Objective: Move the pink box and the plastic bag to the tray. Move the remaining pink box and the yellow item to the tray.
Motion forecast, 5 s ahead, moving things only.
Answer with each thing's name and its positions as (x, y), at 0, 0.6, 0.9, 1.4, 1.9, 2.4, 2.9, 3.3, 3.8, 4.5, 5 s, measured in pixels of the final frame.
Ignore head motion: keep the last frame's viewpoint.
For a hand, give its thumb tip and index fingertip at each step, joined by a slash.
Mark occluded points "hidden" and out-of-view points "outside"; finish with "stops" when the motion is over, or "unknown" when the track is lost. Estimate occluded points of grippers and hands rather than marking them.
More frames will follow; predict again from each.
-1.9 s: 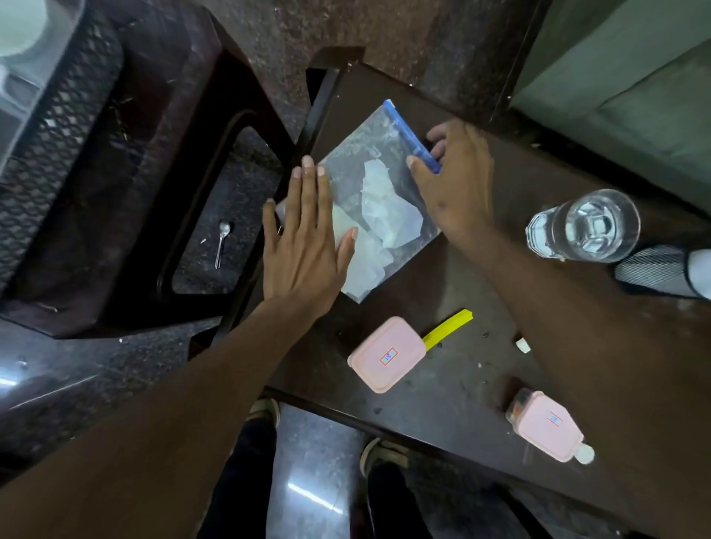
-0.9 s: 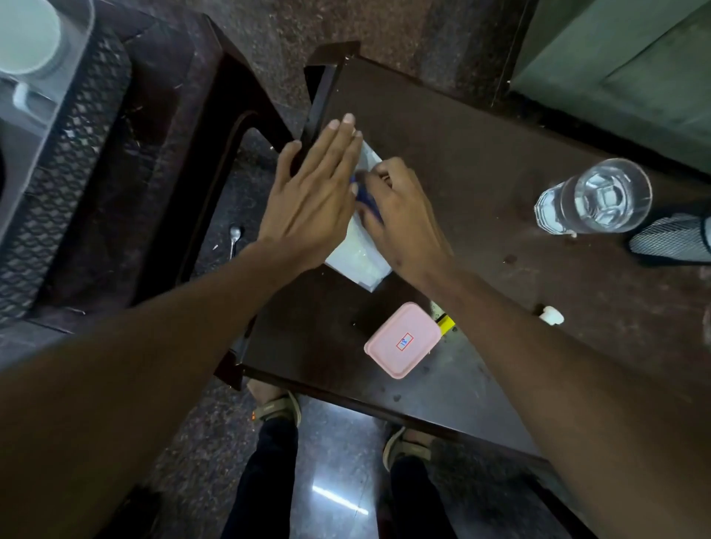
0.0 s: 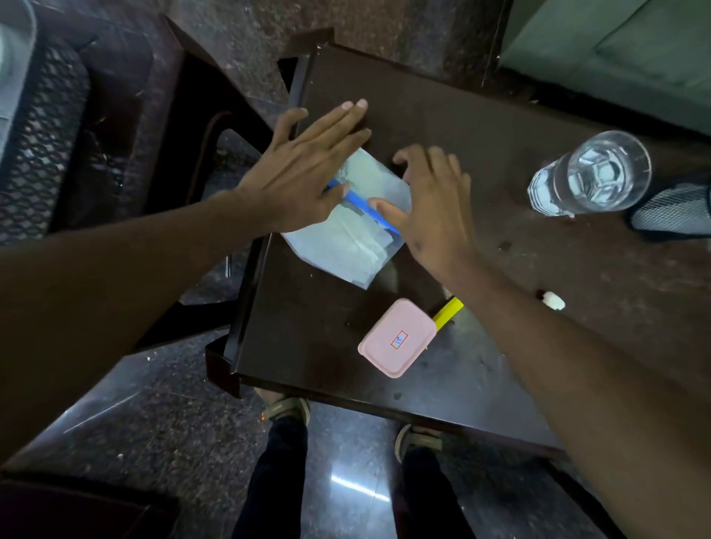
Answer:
clear zip plastic bag with blue seal: (350, 219) (346, 221) (340, 221) (338, 227) (334, 229) (344, 228) (81, 11) outside outside outside outside
left hand: (339, 183)/(359, 125) (335, 204)/(341, 147) (343, 230)/(339, 162) (340, 250)/(338, 183) (345, 257)/(331, 184) (287, 224)/(296, 167) outside outside outside (19, 231)/(37, 233) (491, 369)/(491, 341)
right hand: (374, 201)/(398, 163) (382, 205)/(372, 180) (367, 241)/(367, 220) (359, 220)/(353, 206) (332, 214)/(341, 152) (370, 250)/(384, 224) outside outside outside (169, 137)/(136, 125) (631, 379)/(607, 353)

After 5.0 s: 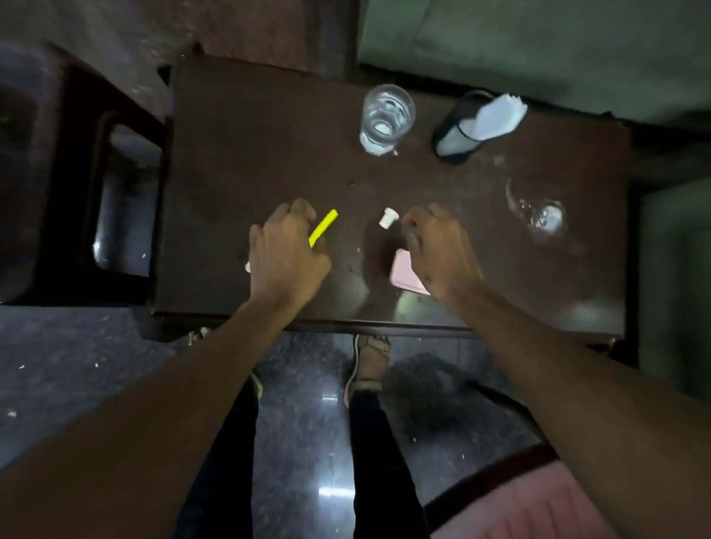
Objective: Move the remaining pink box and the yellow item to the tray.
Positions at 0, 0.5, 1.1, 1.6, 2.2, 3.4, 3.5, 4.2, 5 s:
pink lidded box: (409, 272) (417, 273) (273, 125) outside outside outside stops
pink lidded box: (249, 267) (249, 267) (249, 267) (249, 267) (249, 267) (249, 267) (249, 267) (276, 249) (132, 172)
left hand: (319, 244)/(316, 225) (387, 298)/(385, 256) (246, 164)/(227, 105) outside outside (262, 221)/(248, 196) (297, 233)/(285, 206) (267, 263)/(237, 235) (114, 199)/(94, 184)
right hand: (420, 239)/(407, 227) (442, 295)/(440, 255) (299, 158)/(289, 101) outside outside (371, 217)/(352, 194) (392, 230)/(372, 204) (365, 224)/(347, 197) (168, 168)/(146, 137)

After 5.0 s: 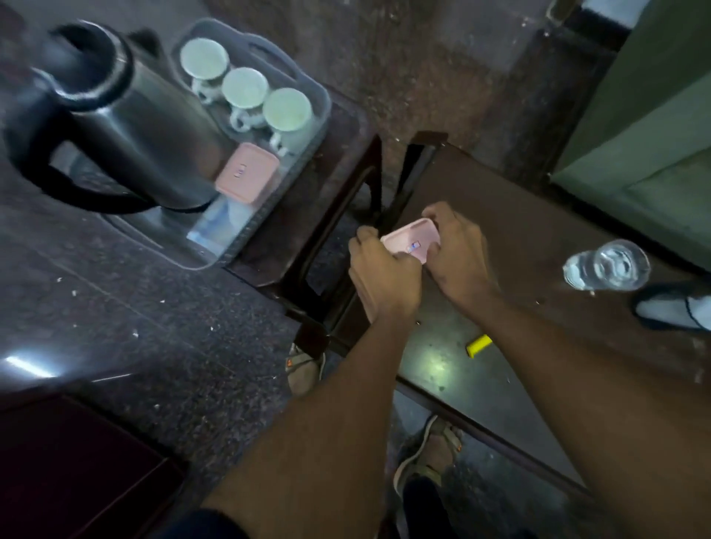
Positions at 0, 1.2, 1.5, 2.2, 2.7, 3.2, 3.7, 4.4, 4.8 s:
pink lidded box: (410, 241) (224, 219) (205, 225) stops
small white bottle: (572, 356) (572, 356) (572, 356) (572, 356) (578, 365) (510, 271) (410, 132) (150, 208) (164, 214)
small white-capped bottle: hidden hidden hidden (629, 466) (622, 461) (580, 342) (523, 178) (228, 119) (231, 131)
left hand: (392, 258)/(376, 237) (195, 230)/(190, 215) (384, 251)/(384, 234) (586, 390)/(592, 355) (568, 375)/(582, 361) (577, 331)/(582, 310) (423, 131)/(413, 106) (144, 211)/(130, 207) (151, 217)/(142, 217)
right hand: (436, 249)/(428, 217) (253, 207)/(239, 196) (430, 261)/(419, 240) (630, 475)/(652, 463) (619, 463)/(627, 447) (620, 451)/(625, 425) (529, 183)/(521, 156) (247, 128)/(227, 111) (246, 128)/(240, 125)

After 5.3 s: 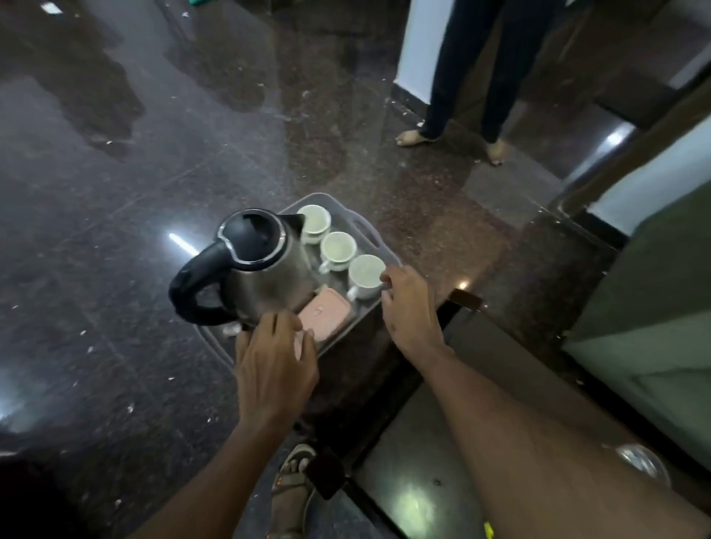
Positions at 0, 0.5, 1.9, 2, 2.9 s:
yellow sealing clip: (488, 530) (488, 530) (519, 500) (519, 474) (293, 327)
left hand: (302, 338)/(298, 337) (562, 450)/(552, 432) (485, 519)/(486, 492) (482, 492)/(487, 468) (268, 362)/(267, 348)
right hand: (390, 290)/(384, 275) (679, 452)/(669, 431) (542, 517)/(530, 503) (545, 491)/(530, 475) (312, 316)/(307, 307)

